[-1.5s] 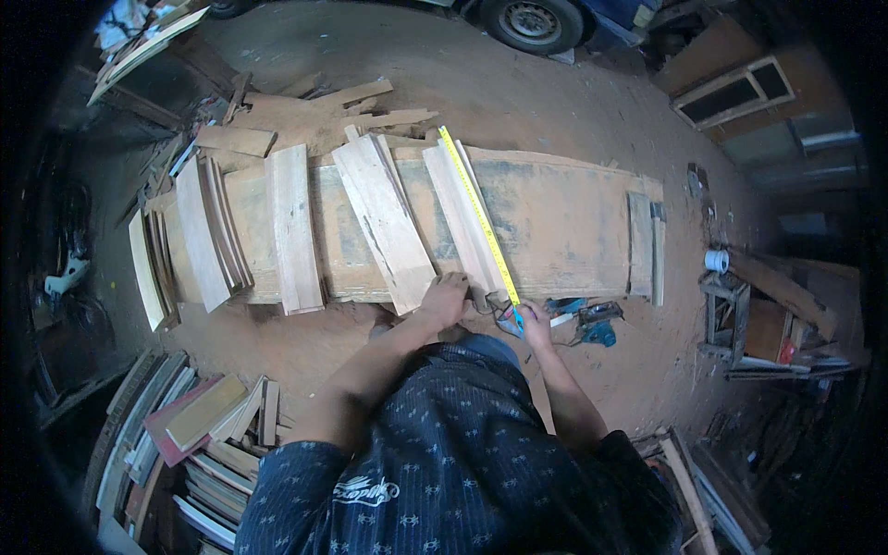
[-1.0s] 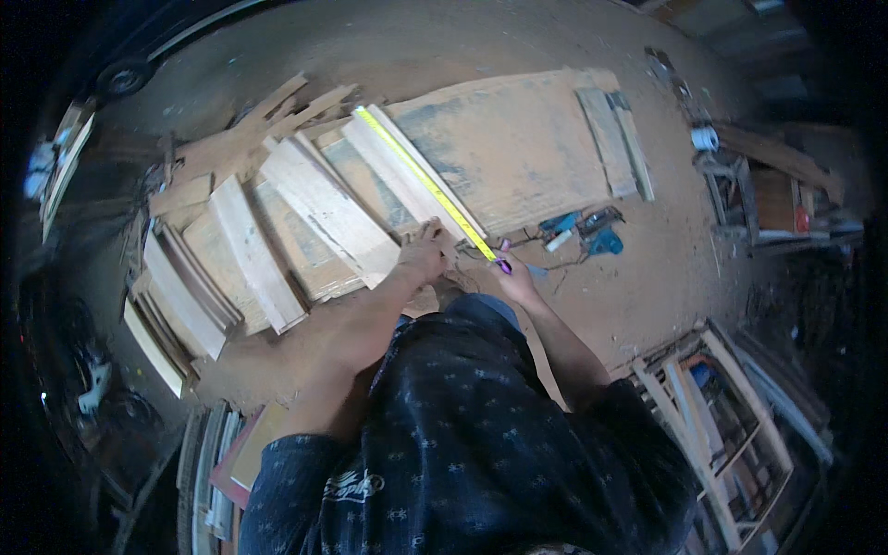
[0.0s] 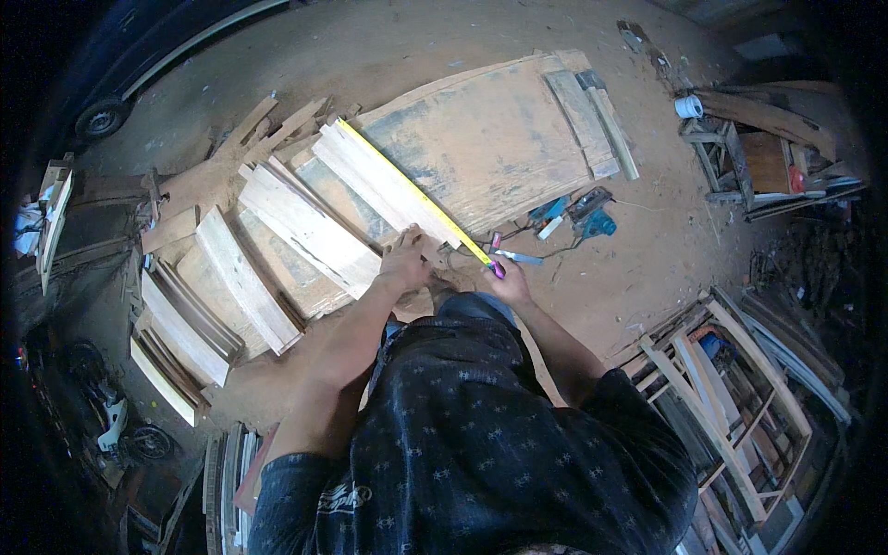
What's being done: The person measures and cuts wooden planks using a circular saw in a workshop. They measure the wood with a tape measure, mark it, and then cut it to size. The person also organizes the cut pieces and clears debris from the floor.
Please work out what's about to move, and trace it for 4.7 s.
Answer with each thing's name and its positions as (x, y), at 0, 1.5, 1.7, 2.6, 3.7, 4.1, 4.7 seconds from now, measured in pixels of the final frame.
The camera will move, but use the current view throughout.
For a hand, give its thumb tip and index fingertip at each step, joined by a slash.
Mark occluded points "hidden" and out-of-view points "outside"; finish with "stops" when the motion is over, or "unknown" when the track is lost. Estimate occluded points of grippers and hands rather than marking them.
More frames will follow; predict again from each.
pink tape measure: (497, 269) (413, 244) (425, 193) (454, 174) (538, 192) (303, 285) (256, 299)
pale plank with dark streak: (308, 233) (308, 233) (308, 233) (321, 231) (410, 210) (418, 205) (418, 205)
smooth pale wide plank: (316, 204) (316, 204) (316, 204) (331, 205) (355, 197) (355, 199) hidden
pair of narrow notched planks: (384, 187) (373, 172) stops
left hand: (428, 265)/(423, 234) (364, 271)/(363, 265) (311, 298)/(312, 291) (331, 242)/(342, 251) (447, 224)/(457, 230) (302, 276)/(304, 272) (306, 242)/(283, 226)
right hand: (484, 270)/(490, 260) (398, 246)/(413, 225) (410, 197)/(431, 180) (384, 262)/(401, 259) (518, 203)/(542, 187) (377, 303)/(386, 285) (507, 327)/(515, 325)

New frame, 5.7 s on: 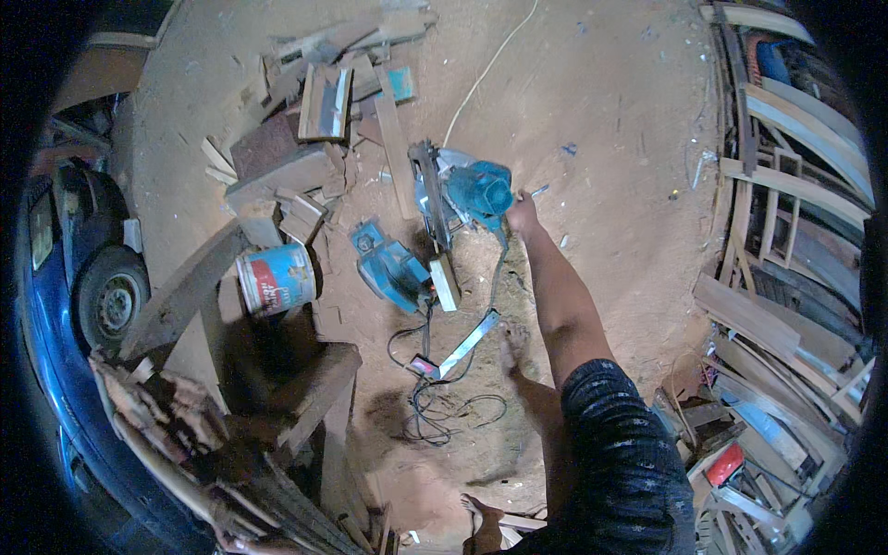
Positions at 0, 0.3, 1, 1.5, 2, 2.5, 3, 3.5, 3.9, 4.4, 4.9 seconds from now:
wood and metal saw guide fence: (394, 150) (405, 145) outside hidden hidden hidden outside outside outside outside outside
left hand: (231, 526)/(214, 511) (230, 535)/(213, 516) (270, 550)/(253, 535) outside outside outside unknown
right hand: (497, 199)/(509, 194) (491, 200)/(490, 201) outside/(611, 529) outside outside unknown

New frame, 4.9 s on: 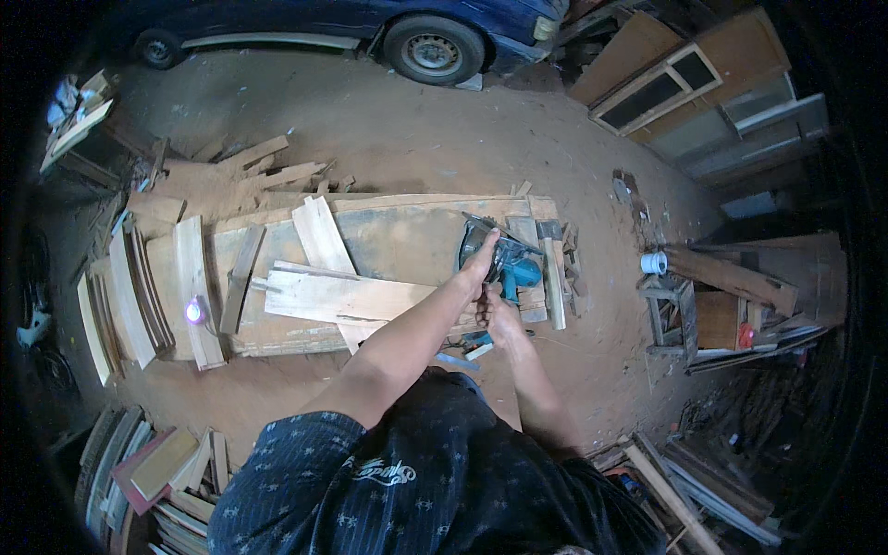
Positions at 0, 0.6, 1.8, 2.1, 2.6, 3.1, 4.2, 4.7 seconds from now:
teal circular saw: (499, 259) (452, 251) (563, 289) (504, 287) (502, 285) (509, 407) (455, 404) (431, 403)
pale plank with dark streak: (361, 300) (361, 300) (361, 300) (361, 300) (361, 300) (359, 284) (379, 343) (377, 342)
left hand: (496, 230)/(508, 257) (507, 231)/(515, 252) outside (368, 497)/(378, 492) (380, 350)/(374, 271) (348, 316)/(354, 258) (372, 368)/(393, 327) (375, 362)/(396, 328)
right hand: (489, 287)/(480, 300) (490, 292)/(485, 299) (489, 289)/(478, 291) (456, 317)/(461, 317) (503, 303)/(504, 291) (508, 428)/(508, 425) (438, 427)/(448, 417) (439, 414)/(445, 406)

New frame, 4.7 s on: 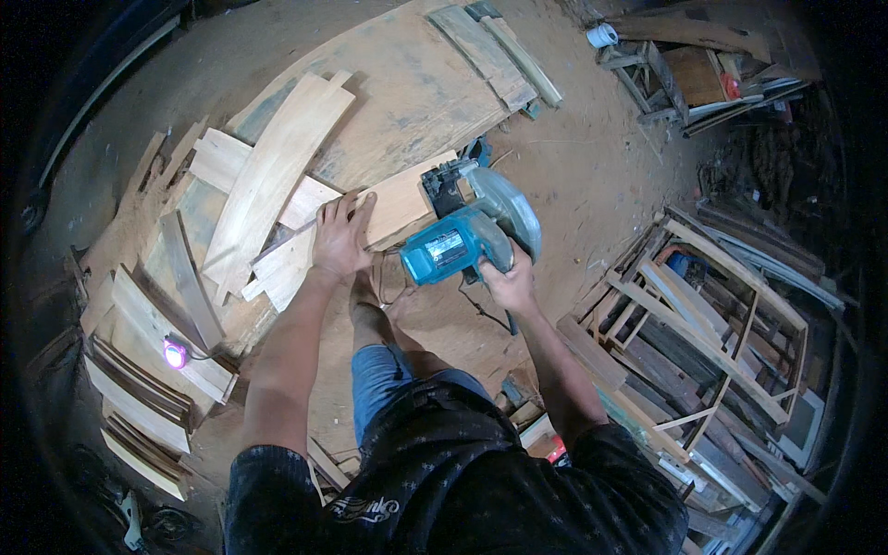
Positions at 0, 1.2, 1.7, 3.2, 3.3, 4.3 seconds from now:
teal circular saw: (469, 226) (483, 179) (621, 297) (457, 208) (454, 206) (473, 214)
pale plank with dark streak: (361, 225) (334, 240) (317, 203) (351, 228) (349, 227) (340, 225)
left hand: (373, 250)/(371, 193) (377, 254)/(361, 196) (336, 212)/(271, 211) (360, 263)/(357, 196) (360, 264)/(357, 195) (359, 258)/(337, 207)
right hand: (481, 260)/(484, 247) (481, 241)/(488, 219) (575, 311)/(580, 291) (465, 263)/(469, 245) (464, 262)/(468, 243) (493, 269)/(499, 250)

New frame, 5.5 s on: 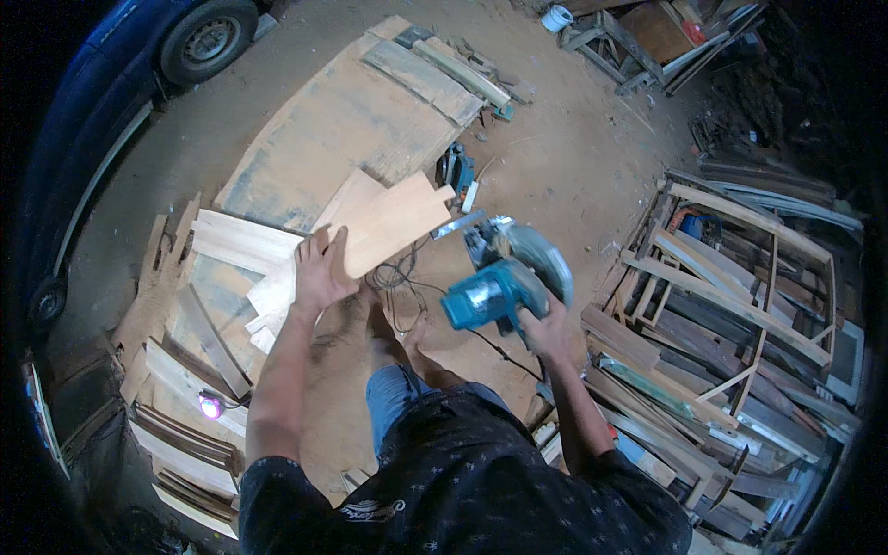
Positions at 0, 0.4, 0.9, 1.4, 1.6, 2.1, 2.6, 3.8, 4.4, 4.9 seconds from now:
teal circular saw: (509, 277) (460, 247) (444, 238) (435, 229) (432, 227) (460, 223) (536, 281) (426, 238) (408, 221) (442, 212)
smooth pale wide plank: (357, 243) (341, 241) (325, 248) (319, 254) (321, 253) (322, 240) (299, 227) (318, 260) (318, 262) (327, 253)
left hand: (355, 282)/(342, 227) (354, 281)/(343, 227) (356, 281)/(346, 226) (358, 284)/(347, 227) (360, 285)/(348, 226) (355, 267)/(317, 224) (340, 267)/(295, 216) (355, 282)/(346, 228) (353, 284)/(347, 229) (357, 269)/(320, 233)
right hand: (519, 310)/(523, 289) (467, 286)/(470, 269) (460, 275)/(461, 261) (452, 265)/(455, 249) (449, 256)/(452, 243) (483, 256)/(486, 240) (548, 309)/(551, 289) (440, 276)/(442, 259) (423, 253)/(428, 235) (462, 247)/(468, 225)

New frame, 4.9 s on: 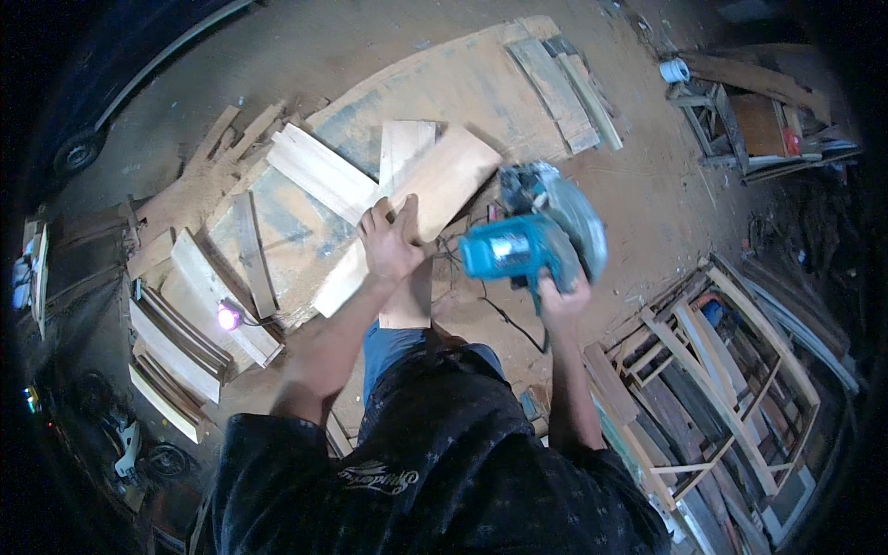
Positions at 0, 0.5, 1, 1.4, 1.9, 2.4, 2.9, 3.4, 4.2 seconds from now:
teal circular saw: (537, 233) (583, 317) (594, 322) (588, 324) (574, 308) (569, 304) (567, 327) (573, 293) (545, 245)
pale plank with dark streak: (407, 229) (396, 217) (428, 162) (456, 119) stops
smooth pale wide plank: (409, 219) (410, 195) (435, 142) (492, 81) stops
pair of narrow notched planks: (326, 173) (326, 173) (326, 173) (326, 173) (326, 173) (326, 173) (358, 170) (477, 200) (450, 196)
left hand: (433, 245)/(411, 198) (408, 247)/(372, 252) (430, 180)/(411, 180) outside outside (403, 220)/(382, 181) (377, 175)/(325, 159) (454, 232)/(479, 177) (454, 225)/(483, 179)
right hand: (543, 271)/(554, 254) (592, 340)/(599, 327) (608, 339)/(611, 335) (603, 336)/(604, 336) (583, 323)/(584, 322) (577, 316)/(578, 313) (576, 342)/(577, 342) (565, 323)/(577, 310) (538, 277)/(551, 261)

